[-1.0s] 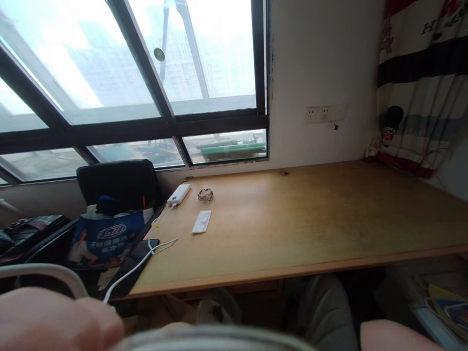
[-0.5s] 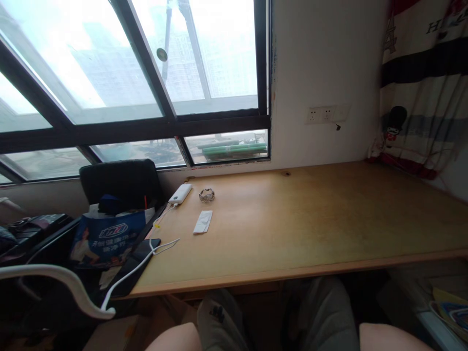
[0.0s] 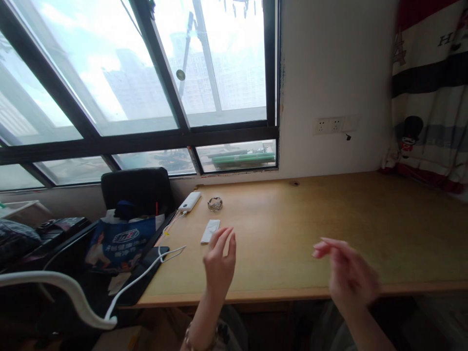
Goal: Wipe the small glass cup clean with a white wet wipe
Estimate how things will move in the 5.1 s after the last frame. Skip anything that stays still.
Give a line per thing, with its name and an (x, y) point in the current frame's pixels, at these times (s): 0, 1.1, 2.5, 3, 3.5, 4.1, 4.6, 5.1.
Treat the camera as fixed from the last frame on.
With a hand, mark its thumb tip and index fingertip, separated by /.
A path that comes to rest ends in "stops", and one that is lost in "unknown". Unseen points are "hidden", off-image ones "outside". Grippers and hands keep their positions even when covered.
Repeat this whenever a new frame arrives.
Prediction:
small glass cup: (215, 204) (215, 204) (215, 204) (215, 204) (216, 203) (255, 210) (266, 215) hidden
white wet wipe: (210, 231) (259, 223) (258, 217) (265, 220) (274, 221) (271, 209) (269, 210) (265, 220)
left hand: (232, 241)/(230, 229) (260, 220)/(261, 223) (250, 216)/(251, 216) (254, 221)/(254, 219) (223, 208)/(218, 203) (259, 219)/(258, 217) (264, 219)/(262, 218) unknown
right hand: (329, 255)/(323, 245) (266, 214)/(266, 216) (269, 215)/(268, 214) (271, 216)/(271, 216) (279, 217)/(278, 216) (276, 210)/(272, 209) (271, 213)/(269, 215) (270, 214)/(267, 214)

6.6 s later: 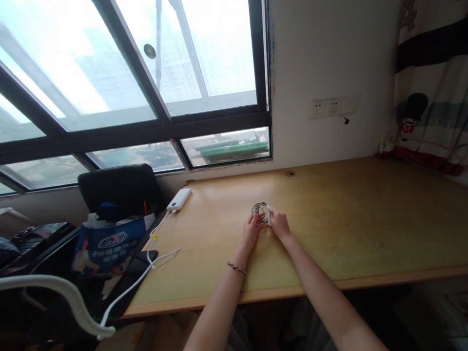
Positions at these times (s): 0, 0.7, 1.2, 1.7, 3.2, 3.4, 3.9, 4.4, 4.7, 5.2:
white wet wipe: (268, 215) (266, 219) (266, 218) hidden (265, 221) (258, 211) (266, 213) (265, 212) (264, 215) (265, 219)
left hand: (257, 214)/(260, 210) (260, 215)/(265, 211) (251, 213)/(263, 215) (265, 217)/(266, 210) (257, 214)/(262, 212) (252, 212)/(256, 208) (265, 219)/(258, 204) (265, 218)/(264, 210) (262, 218)/(262, 211) (256, 218)/(254, 213)

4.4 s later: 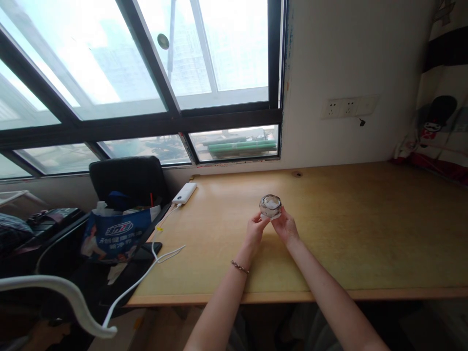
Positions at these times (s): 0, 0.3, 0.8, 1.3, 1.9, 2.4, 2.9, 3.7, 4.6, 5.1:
small glass cup: (271, 206) (269, 206) (269, 205) (264, 216) (264, 214) (275, 212) (269, 223) (275, 212) (259, 216) (254, 213)
white wet wipe: (271, 213) (270, 215) (271, 220) (256, 212) (273, 209) (266, 209) (266, 208) (265, 209) (275, 214) (264, 220)
left hand: (271, 219)/(270, 210) (268, 218)/(268, 211) (262, 218)/(260, 213) (253, 212)/(254, 209) (279, 227)/(281, 225) (266, 218)/(265, 213) (263, 215)/(264, 210) (264, 218)/(265, 210) (259, 214)/(263, 214) (246, 209)/(259, 207)
right hand: (281, 206)/(278, 201) (280, 205)/(275, 202) (282, 206)/(274, 204) (273, 211)/(268, 210) (274, 214)/(273, 212) (280, 210)/(276, 207) (273, 211)/(270, 212) (283, 207)/(279, 206) (259, 226)/(259, 226) (263, 218)/(267, 208)

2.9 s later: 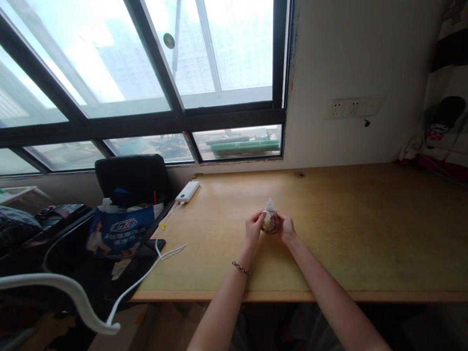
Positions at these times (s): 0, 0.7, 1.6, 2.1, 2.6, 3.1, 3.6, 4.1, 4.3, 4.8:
small glass cup: (271, 222) (278, 211) (262, 215) (257, 212) (257, 213) (260, 214) (265, 212) (258, 213) (257, 213) (259, 219)
white wet wipe: (269, 208) (268, 208) (278, 213) (267, 219) (271, 212) (264, 210) (273, 219) (263, 212) (263, 212) (288, 205)
left hand: (266, 214)/(267, 210) (267, 217)/(268, 210) (262, 213)/(266, 213) (249, 208)/(262, 206) (249, 208)/(261, 206) (255, 210)/(261, 209) (267, 214)/(263, 202) (255, 211)/(260, 205) stops
right hand: (276, 211)/(273, 211) (286, 206)/(282, 205) (261, 225)/(262, 225) (266, 217)/(269, 207) (277, 208)/(272, 211) (265, 220)/(260, 218) (276, 210)/(269, 207) (258, 227)/(256, 220) (263, 222)/(260, 218) (294, 204)/(292, 202)

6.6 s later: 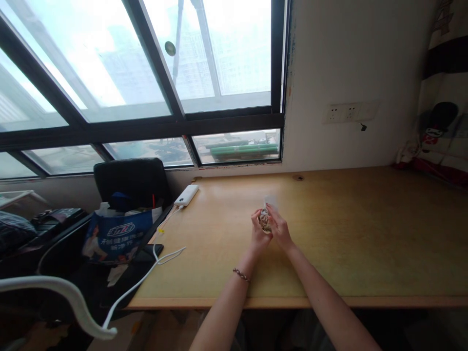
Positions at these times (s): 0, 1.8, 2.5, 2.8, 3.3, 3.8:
small glass cup: (264, 219) (256, 214) (260, 216) (258, 214) (271, 214) (277, 217)
white wet wipe: (271, 205) (262, 215) (266, 216) (271, 226) (268, 227) (262, 219)
left hand: (276, 231)/(261, 213) (256, 215)/(261, 213) (271, 224)/(251, 207) (268, 222)/(252, 207) (276, 227)/(265, 213) (263, 219)/(266, 219)
right hand: (270, 218)/(266, 207) (267, 224)/(260, 223) (271, 221)/(265, 215) (272, 219)/(270, 220) (273, 216)/(272, 210) (283, 212)/(281, 212)

